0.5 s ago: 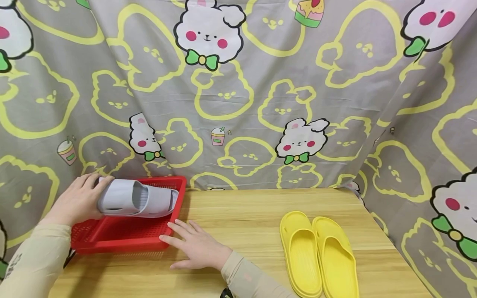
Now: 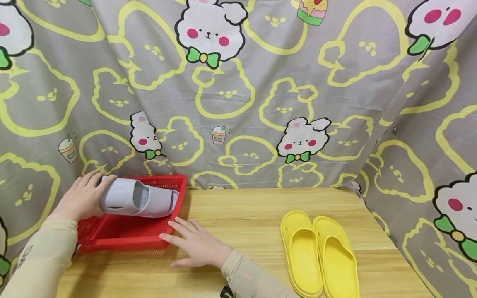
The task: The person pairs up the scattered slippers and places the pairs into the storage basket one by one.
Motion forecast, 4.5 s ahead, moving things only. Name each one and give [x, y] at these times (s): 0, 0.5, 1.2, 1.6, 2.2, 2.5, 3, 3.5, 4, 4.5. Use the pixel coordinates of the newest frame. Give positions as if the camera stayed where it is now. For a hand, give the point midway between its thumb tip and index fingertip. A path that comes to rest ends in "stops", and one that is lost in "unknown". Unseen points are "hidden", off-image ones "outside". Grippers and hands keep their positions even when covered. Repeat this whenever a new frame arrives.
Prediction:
left hand: [107, 197] [108, 198] [113, 199] [112, 200] [111, 202] [111, 202] [112, 201] [118, 184] [111, 174] [105, 167]

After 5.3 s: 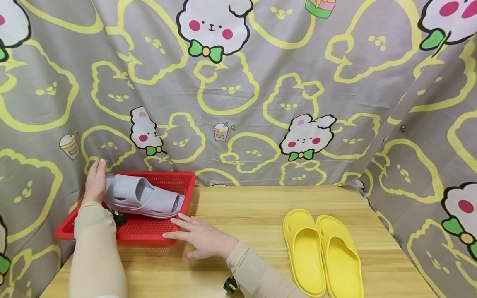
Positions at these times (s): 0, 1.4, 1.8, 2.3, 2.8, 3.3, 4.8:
left hand: [96, 160] [112, 168] [115, 162] [119, 157] [124, 157] [141, 160] [189, 176]

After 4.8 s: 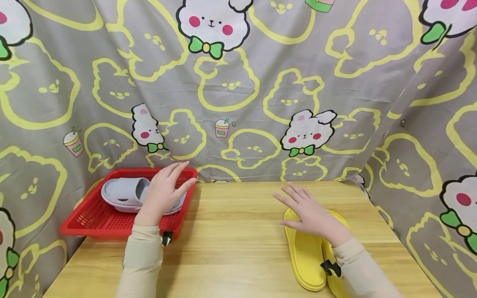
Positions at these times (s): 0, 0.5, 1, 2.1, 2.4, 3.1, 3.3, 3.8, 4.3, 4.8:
left hand: [190, 173] [206, 177] [224, 182] [255, 188] [266, 191] [293, 202] [299, 205] [309, 217] [310, 220] [305, 219]
right hand: [278, 210] [298, 208] [312, 210] [327, 218] [331, 222] stops

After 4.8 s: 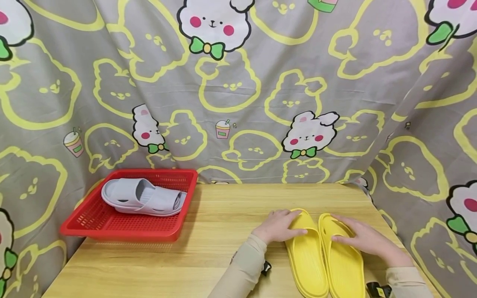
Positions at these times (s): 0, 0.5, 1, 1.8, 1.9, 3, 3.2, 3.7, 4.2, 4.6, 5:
yellow slipper: [306, 252] [299, 250] [295, 246] [287, 238] [286, 237] [276, 221] [273, 218] [264, 212] [260, 209] [259, 208] [258, 205]
yellow slipper: [343, 257] [343, 257] [341, 255] [344, 252] [344, 252] [346, 251] [345, 251] [339, 245] [336, 236] [333, 226] [332, 218]
left hand: [306, 222] [298, 220] [294, 219] [283, 212] [282, 212] [268, 200] [265, 198] [255, 194] [251, 191] [247, 192] [245, 191]
right hand: [334, 227] [336, 226] [336, 226] [342, 227] [342, 228] [343, 229] [343, 229] [345, 222] [347, 215] [348, 207] [350, 200]

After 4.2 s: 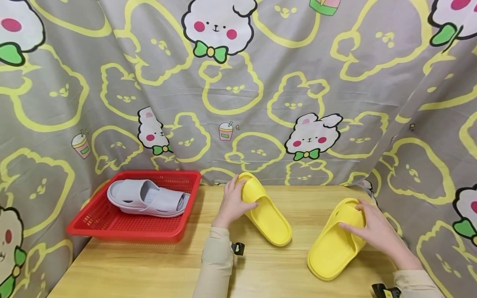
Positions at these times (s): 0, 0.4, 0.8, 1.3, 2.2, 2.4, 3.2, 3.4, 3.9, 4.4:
yellow slipper: [263, 210] [262, 209] [260, 207] [259, 202] [257, 194] [257, 192] [255, 189] stops
yellow slipper: [339, 238] [337, 229] [335, 220] [330, 208] [317, 192] [313, 190] [307, 188] [307, 188] [304, 188] [300, 188]
left hand: [253, 193] [250, 193] [248, 192] [246, 189] stops
right hand: [350, 217] [352, 209] [354, 202] [353, 193] [337, 183] [332, 181] [321, 182] [321, 182] [316, 184] [311, 185]

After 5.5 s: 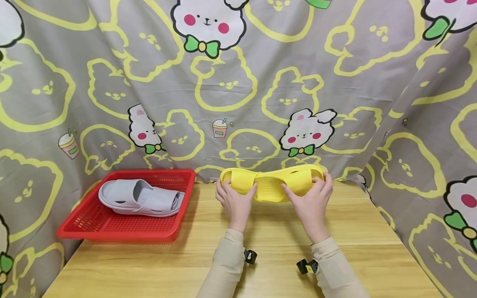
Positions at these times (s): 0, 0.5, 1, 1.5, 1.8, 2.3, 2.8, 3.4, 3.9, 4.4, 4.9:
yellow slipper: [249, 183] [250, 183] [245, 183] [242, 184] [243, 185] [243, 184] [245, 186] [244, 187] [249, 188] [256, 191] [257, 193]
yellow slipper: [285, 183] [284, 183] [276, 184] [272, 186] [272, 190] [272, 191] [272, 193] [270, 195] [280, 193] [290, 192] [292, 192]
left hand: [244, 184] [246, 185] [241, 185] [236, 185] [237, 186] [237, 186] [239, 188] [240, 189] [245, 188] [249, 196] [248, 196]
right hand: [298, 186] [297, 187] [291, 185] [284, 190] [286, 192] [285, 194] [282, 196] [281, 198] [292, 196] [302, 194] [304, 194]

